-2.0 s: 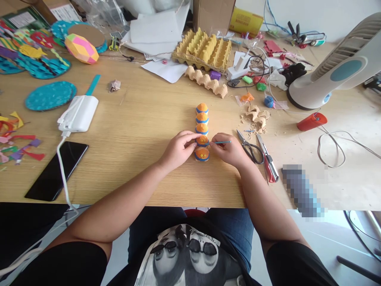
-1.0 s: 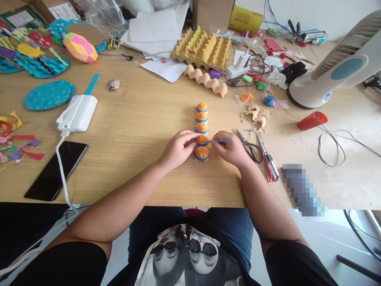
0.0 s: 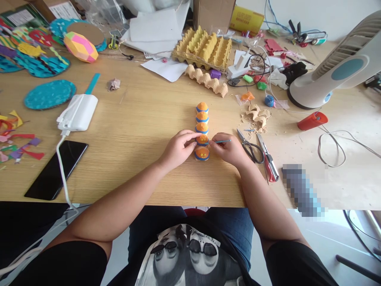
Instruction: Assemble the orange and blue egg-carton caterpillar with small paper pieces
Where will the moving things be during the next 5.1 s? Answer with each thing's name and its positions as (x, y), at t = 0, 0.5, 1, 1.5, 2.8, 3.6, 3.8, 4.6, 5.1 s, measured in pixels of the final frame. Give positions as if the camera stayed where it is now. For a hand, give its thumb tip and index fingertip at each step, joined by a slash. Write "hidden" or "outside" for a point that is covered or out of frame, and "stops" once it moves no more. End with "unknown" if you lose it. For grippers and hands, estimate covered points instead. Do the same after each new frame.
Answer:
thin blue sculpting tool: (220, 141) (219, 141) (219, 141) (222, 139) (225, 136) (216, 143) (214, 139) stops
left hand: (196, 142)/(203, 134) (196, 142)/(203, 135) (195, 143)/(203, 134) (197, 142)/(203, 134) (193, 141)/(199, 132) (195, 140)/(200, 133) (196, 139)/(200, 132) (207, 155)/(208, 152) (202, 151)/(199, 149)
right hand: (209, 142)/(213, 149) (210, 142)/(213, 149) (210, 141)/(215, 149) (214, 139)/(219, 147) (224, 137)/(223, 137) (220, 139)/(223, 141) (229, 125)/(219, 133) (231, 126)/(199, 128) (205, 149)/(201, 153)

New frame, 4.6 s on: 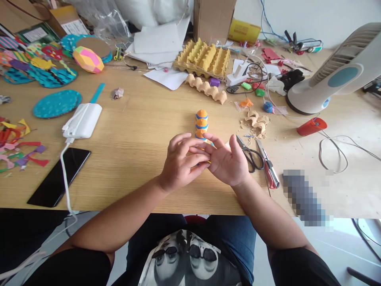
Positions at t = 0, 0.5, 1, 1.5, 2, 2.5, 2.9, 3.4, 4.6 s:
small yellow clay piece: (209, 163) (207, 160) (205, 156) (203, 153) (202, 152) (202, 155) (200, 154) (199, 152) (202, 156)
left hand: (206, 161)/(207, 159) (201, 158)/(198, 155) (199, 156)/(200, 157) (198, 155)/(204, 147) (201, 153)/(202, 150) (197, 152)/(201, 144) (201, 156)/(203, 155) (196, 151)/(196, 154) (201, 156)/(203, 156)
right hand: (229, 134)/(198, 136) (203, 157)/(200, 160) (202, 159)/(199, 159) (206, 151)/(204, 157) (202, 151)/(202, 163) (204, 151)/(201, 159) (207, 149)/(203, 162) (210, 143)/(202, 157) (201, 160)/(199, 159)

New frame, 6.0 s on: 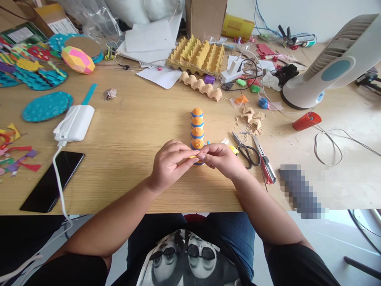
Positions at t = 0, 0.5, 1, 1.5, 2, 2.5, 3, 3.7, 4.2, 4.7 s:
small yellow clay piece: (193, 156) (198, 155) (194, 156) (198, 154) stops
left hand: (197, 157)/(200, 154) (194, 156)/(196, 158) (197, 157)/(202, 150) (196, 155)/(197, 155) (196, 156)/(199, 154) (195, 156)/(198, 155) (191, 149)/(193, 153) (193, 150)/(193, 150) (194, 152)/(194, 153) (197, 158)/(201, 153)
right hand: (197, 155)/(198, 160) (206, 141)/(204, 156) (198, 155)/(196, 158) (198, 153)/(198, 159) (198, 156)/(199, 157) (199, 153)/(201, 155) (212, 136)/(211, 149) (210, 138)/(212, 151) (204, 145)/(200, 155) (198, 156)/(199, 158)

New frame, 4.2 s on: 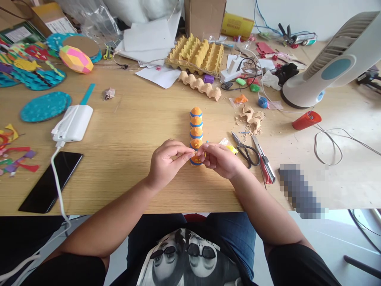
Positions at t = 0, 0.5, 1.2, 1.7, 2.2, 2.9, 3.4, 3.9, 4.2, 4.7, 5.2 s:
right hand: (202, 145)/(198, 155) (196, 156)/(197, 158) (198, 151)/(198, 155) (197, 155)/(197, 157) (198, 154)/(197, 156) (197, 153)/(196, 155) (196, 154)/(196, 156) (196, 153)/(196, 157) (196, 154)/(195, 157) stops

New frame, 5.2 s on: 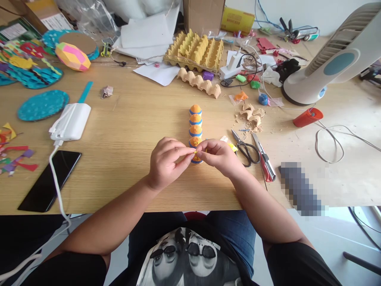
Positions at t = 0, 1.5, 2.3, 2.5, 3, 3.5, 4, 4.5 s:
right hand: (194, 154)/(197, 154) (194, 152)/(196, 153) (198, 147)/(200, 149) (205, 139)/(206, 142) (205, 147)/(203, 146) (199, 150)/(196, 148) (197, 151)/(197, 153) (196, 150)/(198, 153)

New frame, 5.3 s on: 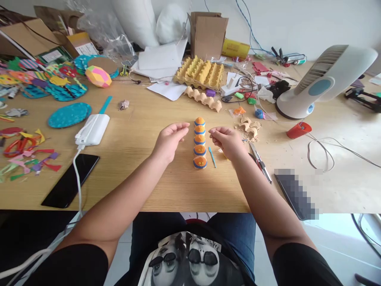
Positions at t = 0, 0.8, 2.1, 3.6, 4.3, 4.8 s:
left hand: (189, 130)/(188, 126) (197, 137)/(199, 137) (197, 138)/(198, 138) stops
right hand: (208, 130)/(210, 134) (199, 138)/(200, 140) (201, 136)/(203, 139) (198, 138)/(203, 138) stops

